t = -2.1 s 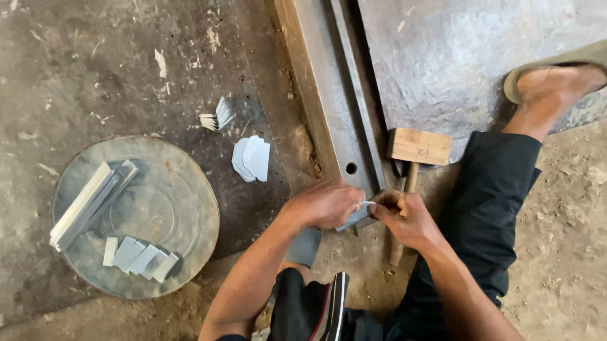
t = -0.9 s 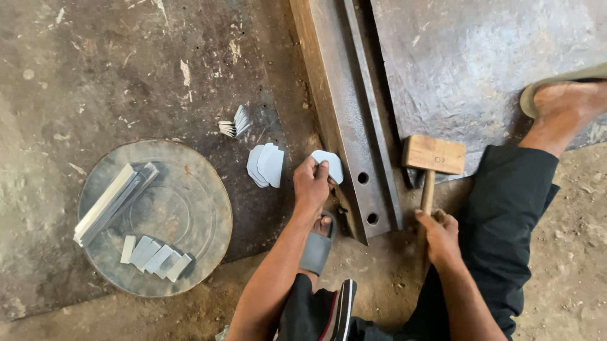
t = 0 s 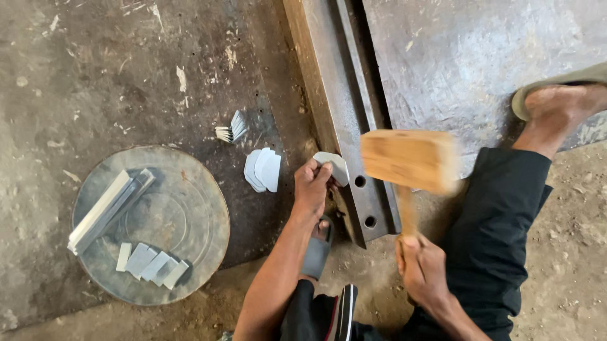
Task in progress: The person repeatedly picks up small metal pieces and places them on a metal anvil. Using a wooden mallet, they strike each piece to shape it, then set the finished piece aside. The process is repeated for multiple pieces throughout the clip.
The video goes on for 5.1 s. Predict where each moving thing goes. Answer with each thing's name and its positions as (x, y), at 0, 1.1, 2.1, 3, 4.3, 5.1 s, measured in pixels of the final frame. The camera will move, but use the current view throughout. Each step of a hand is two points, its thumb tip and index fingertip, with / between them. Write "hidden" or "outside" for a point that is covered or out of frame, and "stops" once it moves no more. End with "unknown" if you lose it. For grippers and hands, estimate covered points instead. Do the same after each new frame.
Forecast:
wooden mallet: (406, 173) (394, 171) (446, 145) (448, 150) (391, 175) (465, 195)
half-round sheet metal piece: (333, 167) (339, 173) (353, 163) (356, 153) hidden (373, 154)
left hand: (329, 164)/(334, 165) (339, 170)/(340, 173) (344, 162)/(351, 159) (341, 154)/(343, 165) (348, 159)/(352, 169) (354, 157)/(357, 168)
right hand: (406, 236)/(398, 257) (406, 234)/(402, 254) (415, 188)/(430, 168) (424, 186)/(439, 180) (416, 259)/(425, 280) (450, 257)/(444, 274)

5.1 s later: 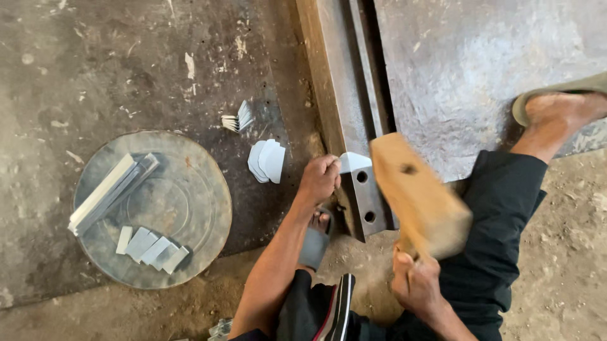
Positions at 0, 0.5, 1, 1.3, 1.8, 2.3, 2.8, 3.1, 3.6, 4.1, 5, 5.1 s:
wooden mallet: (417, 201) (437, 161) (422, 154) (446, 160) (390, 143) (449, 144) (460, 144) (456, 144) (466, 141) stops
half-round sheet metal piece: (353, 162) (356, 158) (354, 158) (352, 157) (344, 153) (273, 132) (229, 119) (232, 116) hidden hidden hidden hidden
half-round sheet metal piece: (275, 164) (275, 164) (275, 164) (275, 164) (275, 164) (275, 164) (275, 164) (275, 164) (272, 149) (283, 180) stops
left hand: (337, 163)/(339, 173) (341, 160)/(341, 169) (343, 161)/(344, 169) (341, 160)/(342, 167) (337, 154)/(338, 164) (277, 136)/(278, 134) (229, 127)/(225, 115) (236, 124)/(231, 125) (275, 153)/(255, 140) (285, 185)/(281, 175) stops
right hand: (402, 248)/(398, 262) (413, 226)/(403, 244) (417, 220)/(399, 242) (423, 219)/(402, 235) (394, 216)/(395, 237) (438, 195)/(421, 210) (442, 193)/(427, 205) (435, 190)/(418, 203) (426, 202)/(452, 190) (318, 213)/(325, 186) (296, 203)/(301, 201) (299, 203)/(301, 200)

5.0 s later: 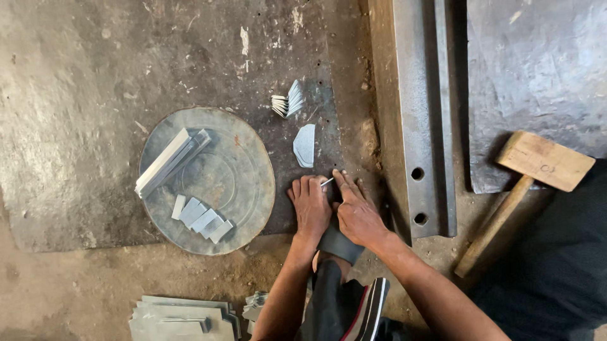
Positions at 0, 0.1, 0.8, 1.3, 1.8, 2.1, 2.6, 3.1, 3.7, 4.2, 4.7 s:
half-round sheet metal piece: (327, 182) (327, 183) (366, 203) (370, 223) (368, 221) (368, 221) (361, 211) (368, 209) (362, 207) (367, 202) (392, 179)
half-round sheet metal piece: (325, 182) (326, 182) (367, 201) (369, 221) (367, 220) (365, 219) (347, 205) (320, 194) (327, 190) stops
left hand: (325, 187)/(324, 178) (323, 187)/(323, 180) (366, 236)/(359, 188) (368, 257)/(375, 203) (365, 255)/(371, 202) (363, 251)/(369, 201) (348, 219)/(347, 196) (317, 201)/(313, 182) (349, 213)/(345, 198) (362, 203)/(360, 203) (383, 176)/(386, 181)
right hand: (337, 208)/(342, 206) (339, 208)/(342, 205) (356, 222)/(359, 204) (363, 239)/(363, 223) (362, 237)/(362, 225) (362, 236)/(360, 224) (352, 233)/(353, 213) (358, 225)/(358, 207) (359, 226)/(362, 208) (369, 224)/(375, 208) (427, 211)/(432, 199)

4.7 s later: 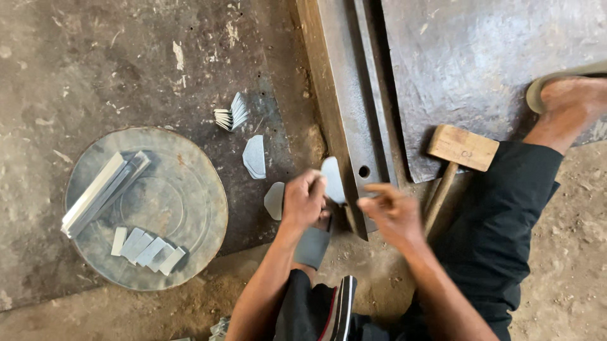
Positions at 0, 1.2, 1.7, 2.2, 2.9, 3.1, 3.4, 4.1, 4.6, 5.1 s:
wooden mallet: (460, 154) (433, 160) (466, 192) (450, 153) (452, 152) (452, 152) (452, 152) (459, 142) (420, 152) (422, 124)
half-round sheet metal piece: (332, 180) (347, 157) (347, 157) (348, 157) (388, 191) (371, 174) (359, 160) (339, 143) (346, 133) (345, 132)
left hand: (324, 179)/(328, 183) (341, 156)/(346, 160) (342, 155)/(346, 158) (343, 155)/(345, 158) (372, 178)/(373, 155) (371, 170)/(373, 168) (355, 159)/(356, 163) (337, 138)/(339, 142) (342, 131)/(348, 132) (343, 127)/(347, 126)
right hand: (366, 204)/(368, 194) (423, 235)/(409, 243) (413, 240)/(412, 253) (437, 215)/(423, 235) (405, 204)/(400, 202) (393, 187)/(390, 179) (380, 179)/(376, 173) (435, 186)/(432, 193) (422, 210)/(413, 229) (418, 205)/(414, 221)

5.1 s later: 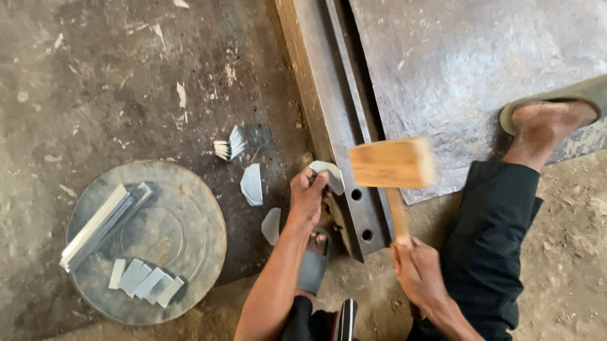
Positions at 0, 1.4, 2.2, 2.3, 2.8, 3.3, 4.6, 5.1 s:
wooden mallet: (393, 172) (398, 187) (437, 205) (378, 183) (429, 162) (425, 168) (407, 179) (376, 206)
half-round sheet metal piece: (329, 176) (336, 189) (334, 187) (333, 190) (338, 189) (352, 199) (347, 175) (338, 178)
left hand: (326, 172)/(331, 171) (334, 186)/(334, 190) (334, 185)/(333, 190) (333, 185)/(332, 190) (333, 190)/(338, 193) (341, 199)/(348, 191) (331, 179)/(336, 180) (330, 179)/(336, 181)
right hand: (398, 245)/(395, 260) (404, 243)/(401, 269) (410, 254)/(404, 262) (394, 247)/(398, 268) (432, 207)/(418, 223) (364, 216)/(367, 217) (409, 260)/(408, 271) (400, 280)/(396, 279)

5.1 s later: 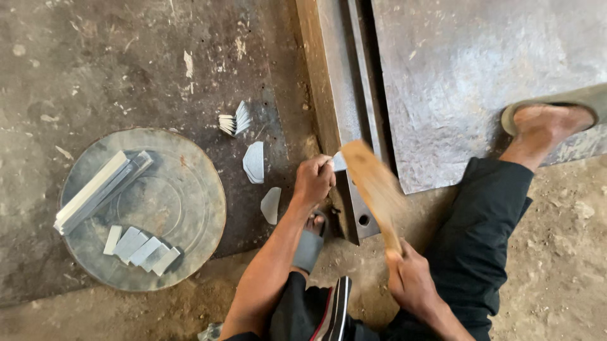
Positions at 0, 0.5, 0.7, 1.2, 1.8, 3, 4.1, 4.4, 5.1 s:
wooden mallet: (376, 188) (388, 172) (366, 166) (414, 199) (365, 169) (459, 162) (434, 163) (429, 160) (428, 159)
half-round sheet metal piece: (339, 162) (342, 159) (339, 160) (346, 160) (335, 160) (347, 158) (272, 139) (238, 134) (230, 124)
left hand: (331, 162)/(336, 165) (330, 162)/(335, 164) (330, 161)/(335, 165) (331, 161)/(335, 166) (329, 163)/(332, 169) (335, 156)/(332, 170) (270, 143)/(268, 138) (236, 143)/(240, 136) (236, 137)/(229, 128)
right hand: (390, 256)/(386, 256) (398, 249)/(393, 266) (381, 240)/(391, 254) (399, 247)/(393, 255) (387, 236)/(397, 257) (420, 225)/(399, 239) (424, 211)/(409, 228) (417, 208)/(400, 226) (412, 206)/(395, 222)

